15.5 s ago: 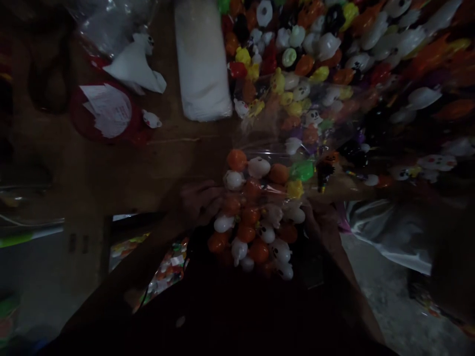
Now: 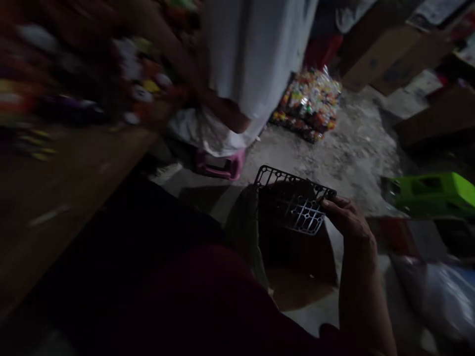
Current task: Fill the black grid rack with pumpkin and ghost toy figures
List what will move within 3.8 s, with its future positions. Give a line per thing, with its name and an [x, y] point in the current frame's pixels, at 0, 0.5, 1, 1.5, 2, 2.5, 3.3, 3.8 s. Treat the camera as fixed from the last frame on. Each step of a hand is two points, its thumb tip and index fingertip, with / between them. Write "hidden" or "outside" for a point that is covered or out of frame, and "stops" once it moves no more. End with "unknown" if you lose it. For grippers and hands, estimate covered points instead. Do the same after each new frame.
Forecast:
black grid rack: [292, 200] hidden outside outside outside outside outside outside

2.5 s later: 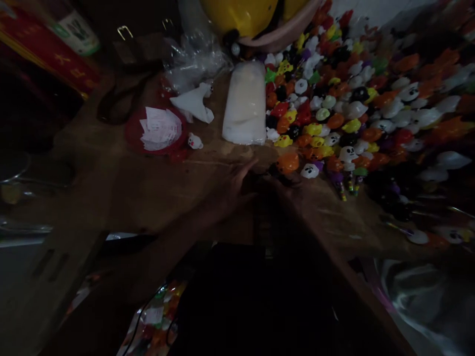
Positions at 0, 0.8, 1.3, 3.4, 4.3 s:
black grid rack: [272, 213] [270, 210] [272, 212] [282, 214] [284, 214]
orange pumpkin toy figure: [288, 162] [278, 154] [267, 164] [273, 165] [273, 165]
left hand: [260, 194]/[257, 161] [256, 191]/[257, 159] [254, 189]/[258, 161] [263, 181]/[258, 179] [266, 179]/[265, 179]
right hand: [265, 175]/[265, 175] [258, 170]/[260, 172] [253, 174]/[257, 174] [315, 168]/[312, 161] unknown

